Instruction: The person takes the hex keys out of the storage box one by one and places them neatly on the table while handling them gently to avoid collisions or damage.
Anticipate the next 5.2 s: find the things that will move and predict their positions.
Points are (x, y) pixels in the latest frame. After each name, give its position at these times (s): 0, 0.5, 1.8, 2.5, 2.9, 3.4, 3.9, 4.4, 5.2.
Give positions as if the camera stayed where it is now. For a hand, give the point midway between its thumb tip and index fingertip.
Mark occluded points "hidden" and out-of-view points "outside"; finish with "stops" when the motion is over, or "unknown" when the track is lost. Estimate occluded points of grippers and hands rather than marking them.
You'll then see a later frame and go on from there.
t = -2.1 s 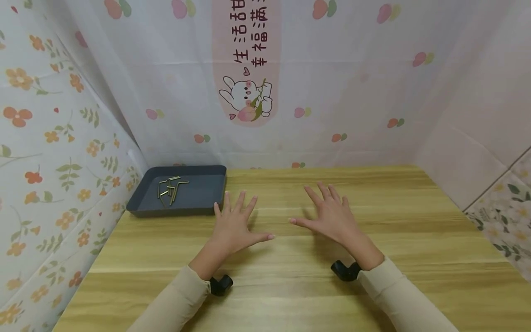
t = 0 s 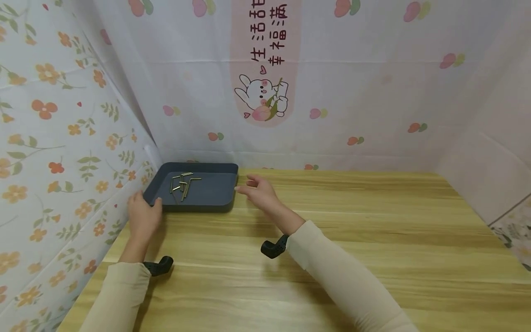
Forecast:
blue-gray rectangular tray: (192, 187) (191, 187) (193, 186) (203, 188) (213, 190) (227, 191) (246, 191) (261, 190) (286, 189)
left hand: (149, 196) (143, 193) (143, 194) (155, 196) (166, 197) (181, 196) (202, 196) (218, 195) (244, 192)
right hand: (243, 181) (237, 185) (236, 189) (248, 191) (258, 193) (273, 196) (293, 197) (310, 196) (334, 196)

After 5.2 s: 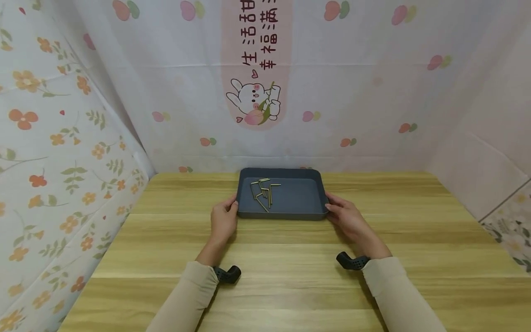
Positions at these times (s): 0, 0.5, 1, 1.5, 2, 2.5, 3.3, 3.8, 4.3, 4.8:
blue-gray rectangular tray: (281, 194) (282, 195) (285, 200) (286, 207) (286, 214) (288, 218) stops
left hand: (239, 198) (239, 199) (241, 205) (241, 213) (240, 223) (241, 229) (237, 225) (238, 209) (243, 202) (243, 204)
right hand: (329, 198) (331, 199) (334, 205) (338, 212) (340, 219) (342, 225) (343, 223) (337, 212) (306, 210) (284, 209)

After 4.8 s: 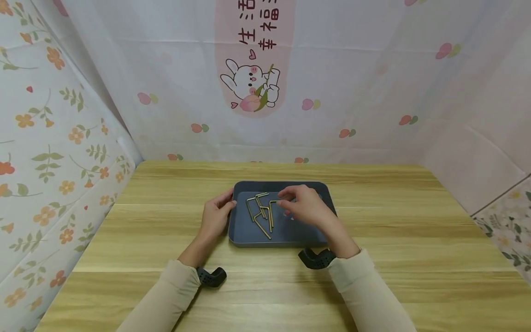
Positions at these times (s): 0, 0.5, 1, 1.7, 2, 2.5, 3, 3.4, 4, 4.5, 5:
gold L-shaped hex key: (271, 211) (271, 211) (271, 212) (271, 212) (274, 208) (274, 208) (275, 208) (289, 203) (307, 198) (321, 192) (338, 189)
right hand: (280, 201) (277, 206) (275, 208) (272, 208) (275, 208) (277, 208) (277, 209) (290, 203) (309, 199) (321, 187) (337, 184)

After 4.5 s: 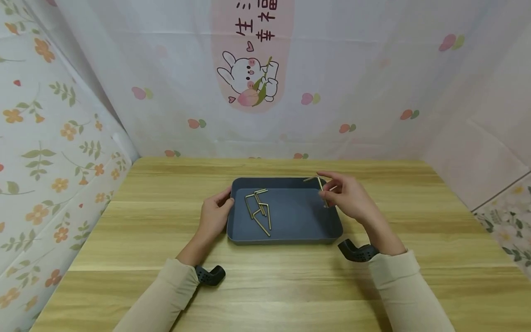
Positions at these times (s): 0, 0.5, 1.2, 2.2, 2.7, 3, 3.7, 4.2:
gold L-shaped hex key: (321, 188) (337, 185) (343, 192) (343, 200) stops
right hand: (321, 183) (337, 180) (342, 189) (344, 194) (344, 194) (344, 188) (318, 186) (296, 191)

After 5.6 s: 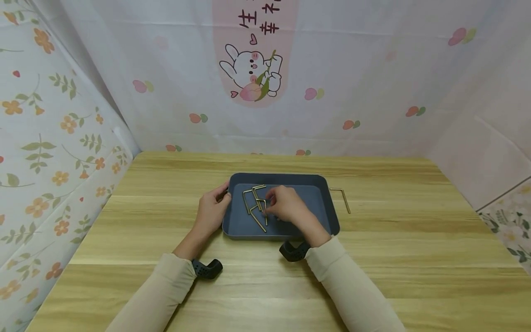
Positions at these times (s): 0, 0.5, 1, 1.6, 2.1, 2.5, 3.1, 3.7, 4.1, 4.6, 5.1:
gold L-shaped hex key: (265, 210) (273, 207) (275, 205) (275, 204) (277, 200) (287, 195) (333, 185) (348, 187) (349, 192) (349, 195) (348, 197)
right hand: (266, 207) (275, 203) (277, 203) (276, 204) (277, 199) (288, 192) (334, 181) (349, 183) (351, 188) (351, 192) (353, 193)

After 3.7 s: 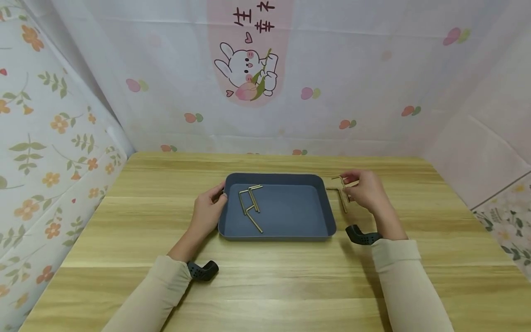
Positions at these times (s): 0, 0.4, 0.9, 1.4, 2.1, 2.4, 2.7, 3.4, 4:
gold L-shaped hex key: (344, 186) (346, 191) (346, 195) (345, 196) stops
right hand: (345, 183) (347, 188) (347, 191) (349, 193) (347, 189) (347, 189) (346, 188) (334, 187) (306, 190)

